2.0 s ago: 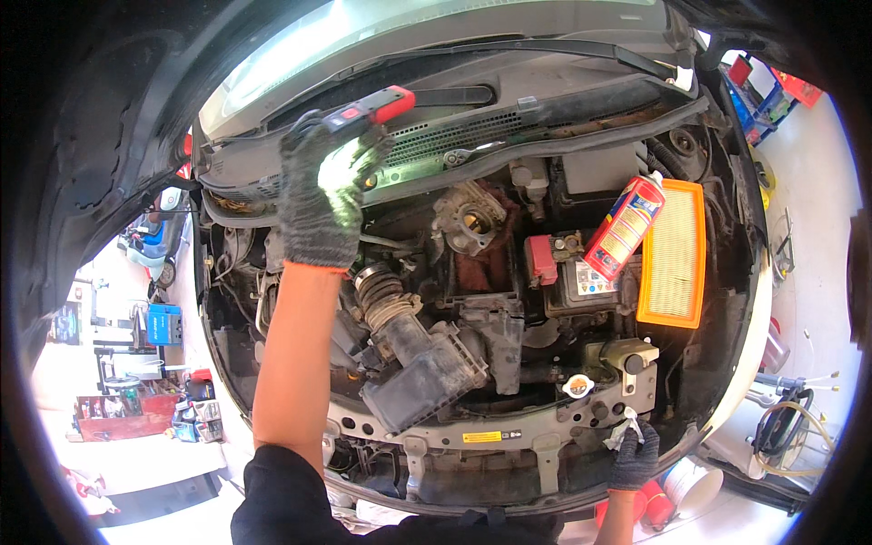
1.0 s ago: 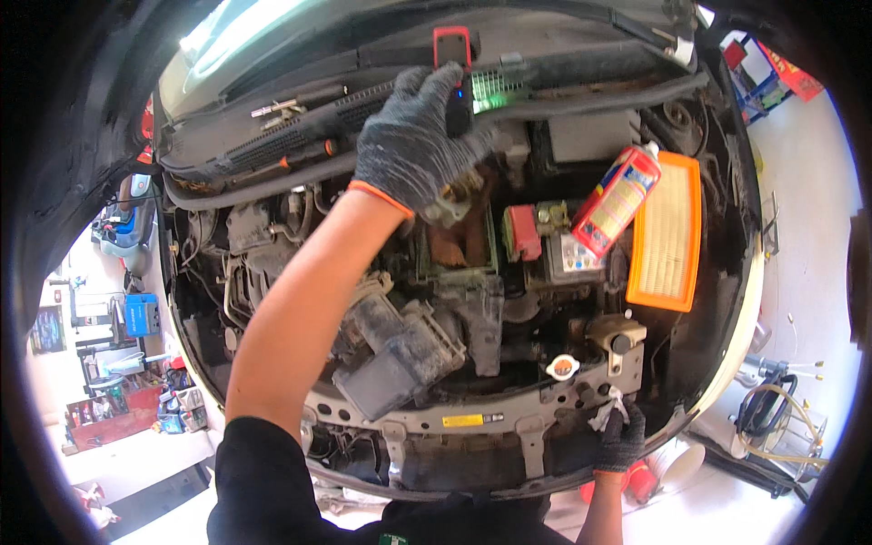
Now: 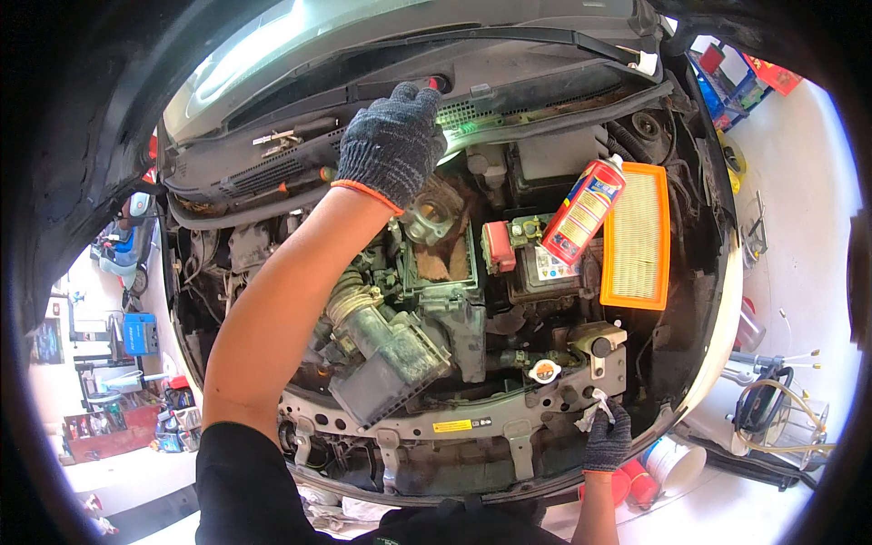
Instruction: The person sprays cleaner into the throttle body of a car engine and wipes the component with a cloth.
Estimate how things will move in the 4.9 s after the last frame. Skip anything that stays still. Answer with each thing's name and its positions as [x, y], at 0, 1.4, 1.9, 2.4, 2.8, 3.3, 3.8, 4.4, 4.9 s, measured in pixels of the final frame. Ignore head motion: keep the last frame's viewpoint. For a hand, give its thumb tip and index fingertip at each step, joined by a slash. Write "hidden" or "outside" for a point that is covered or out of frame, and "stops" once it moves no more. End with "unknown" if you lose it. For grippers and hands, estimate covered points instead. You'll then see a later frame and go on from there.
red and black work light: [433, 87] [395, 71] [445, 85] [432, 89] [438, 84] outside hidden hidden hidden
white wiping cloth: [595, 413] [517, 230] [536, 345] [524, 351] [518, 353] [532, 373] [538, 378] [483, 309] [366, 234]
left hand: [436, 130]/[432, 97] [395, 134]/[401, 94] [441, 142]/[461, 90] [420, 156]/[435, 108] [416, 121]/[430, 89] [312, 56]/outside outside [447, 311]/[449, 273] [361, 232]/[367, 225]
right hand: [601, 412]/[608, 404] [512, 246]/[528, 210] [542, 361]/[552, 335] [530, 367]/[538, 341] [528, 368]/[533, 346] [545, 383]/[550, 362] [551, 389]/[556, 367] [498, 327]/[500, 298] [573, 180]/[624, 171]

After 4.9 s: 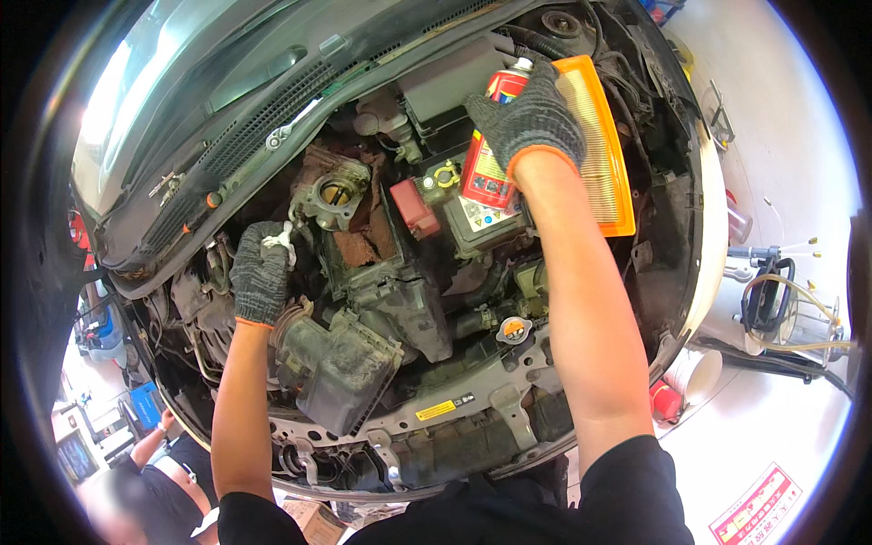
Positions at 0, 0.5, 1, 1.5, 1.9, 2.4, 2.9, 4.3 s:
white wiping cloth: [281, 241] [297, 252] [317, 265] [305, 223] [296, 237] [295, 235] stops
red spray can of cleaner: [496, 143] [464, 275] [447, 276] [381, 237] [353, 229] [347, 228] [342, 221] [479, 191]
left hand: [275, 242]/[279, 231] [468, 364]/[440, 265] [324, 239]/[319, 223] [308, 191]/[309, 199] [299, 198]/[304, 210] [294, 207]/[303, 202] [292, 193]/[303, 193] [293, 190]/[298, 198]
right hand: [478, 104]/[543, 77] [458, 294]/[484, 188] [456, 283]/[480, 196] [357, 234]/[363, 177] [338, 236]/[334, 189] [342, 232]/[334, 188] [351, 211]/[341, 181] [460, 219]/[528, 142]

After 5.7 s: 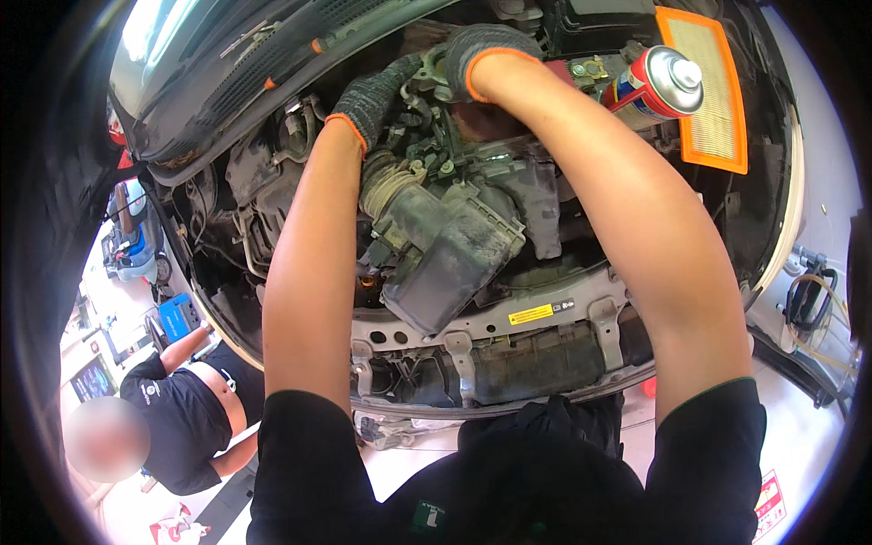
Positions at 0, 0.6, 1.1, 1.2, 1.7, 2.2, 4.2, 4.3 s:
white wiping cloth: hidden [473, 66] [465, 42] [463, 38] [453, 51] [443, 64] hidden hidden
metal throttle body: [433, 71] [454, 73] [450, 70] [458, 76] [431, 70] [438, 77] hidden hidden
left hand: [409, 71]/[414, 65] [429, 61]/[435, 72] [434, 66]/[436, 78] [428, 69]/[430, 79] [414, 68]/[421, 75] [421, 60]/[431, 74] [492, 40]/[487, 44] [492, 40]/[487, 43]
right hand: [461, 71]/[467, 63] [495, 57]/[494, 45] [477, 74]/[481, 63] [474, 55]/[477, 42] [443, 62]/[450, 58] [460, 64]/[465, 58] [323, 176]/[319, 163] [322, 177]/[318, 163]

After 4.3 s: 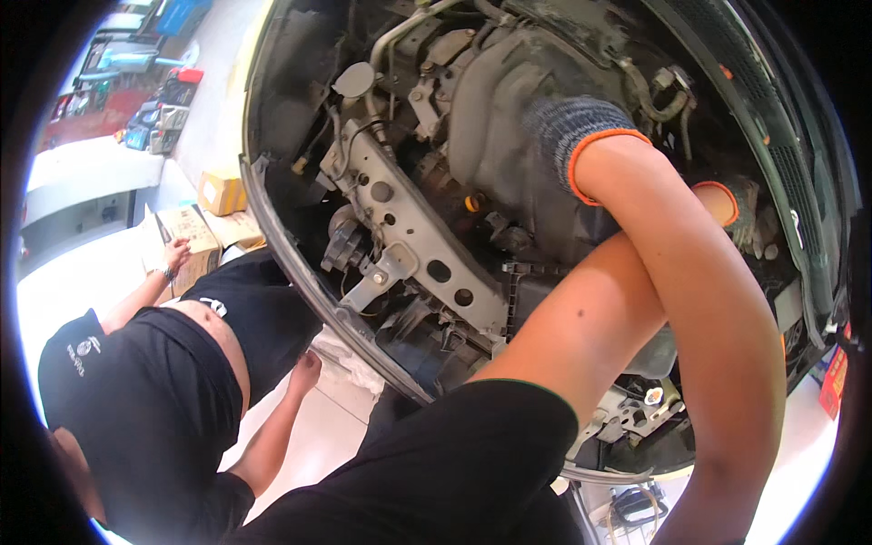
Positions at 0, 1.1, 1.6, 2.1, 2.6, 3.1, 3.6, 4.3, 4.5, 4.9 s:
red spray can of cleaner: [756, 374] [756, 374] [756, 374] [692, 376] [710, 357] [725, 283] [726, 296] [723, 325] [724, 315] [726, 307]
metal throttle body: hidden [703, 184] [709, 199] [716, 213] [720, 222] [714, 208] [709, 199] [716, 210] stops
left hand: [761, 265]/[744, 240] [673, 153]/[703, 149] [709, 169]/[702, 155] [732, 187]/[711, 174] [733, 198]/[715, 191] [721, 179]/[713, 181] [721, 171]/[712, 172] [719, 181]/[712, 184] stops
right hand: [625, 130]/[626, 113] [760, 398]/[773, 393] [739, 381]/[776, 392] [700, 372]/[732, 342] [722, 338]/[748, 328] [726, 278]/[759, 255] [731, 283]/[761, 262] [737, 289]/[768, 269] [731, 286]/[765, 265] [728, 292]/[757, 272]

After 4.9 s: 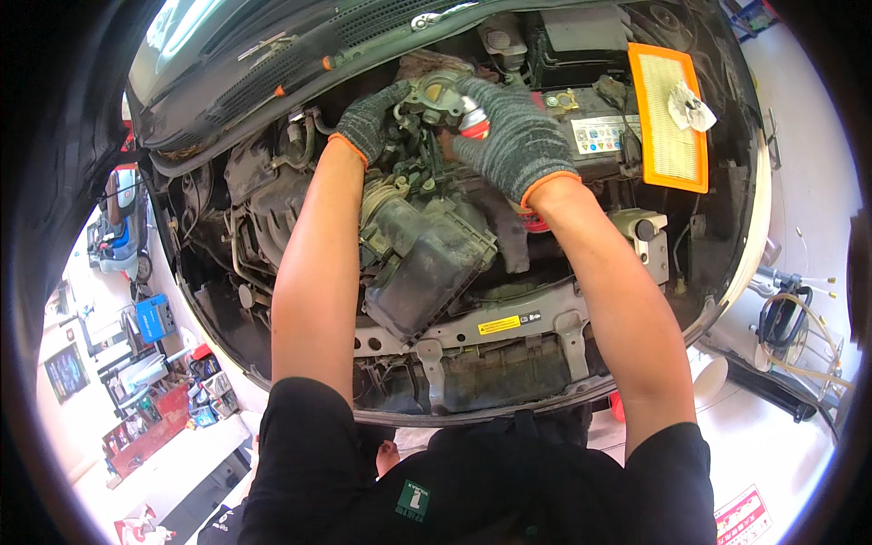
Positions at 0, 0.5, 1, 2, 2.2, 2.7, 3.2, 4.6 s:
white wiping cloth: [689, 108] [689, 108] [702, 126] [726, 167] [503, 147] [439, 96] [450, 80] [443, 100]
red spray can of cleaner: [488, 143] [497, 152] [646, 108] [617, 108] stops
right hand: [456, 144]/[466, 88] [467, 141]/[474, 87] [623, 98]/[686, 63] [742, 161]/[740, 158] [521, 141]/[529, 115] [444, 95]/[446, 88] [445, 77]/[461, 78] [457, 108]/[444, 92]

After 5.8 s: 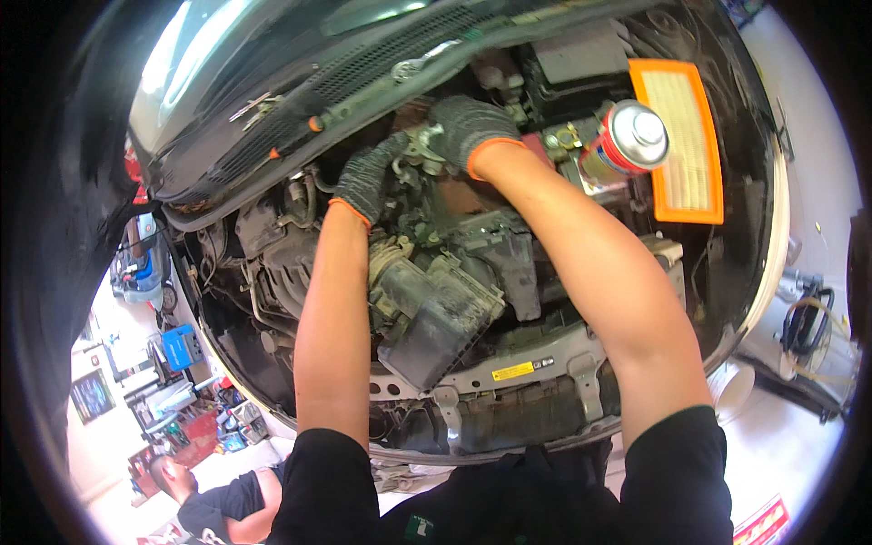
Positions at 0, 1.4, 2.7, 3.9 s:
white wiping cloth: [433, 132] hidden hidden [489, 203]
left hand: [398, 139]/[406, 138] [407, 136]/[412, 149] [407, 136]/[413, 144] [379, 144]/[391, 150]
right hand: [437, 136]/[445, 128] [456, 149]/[455, 138] [442, 147]/[446, 146] [489, 211]/[495, 177]

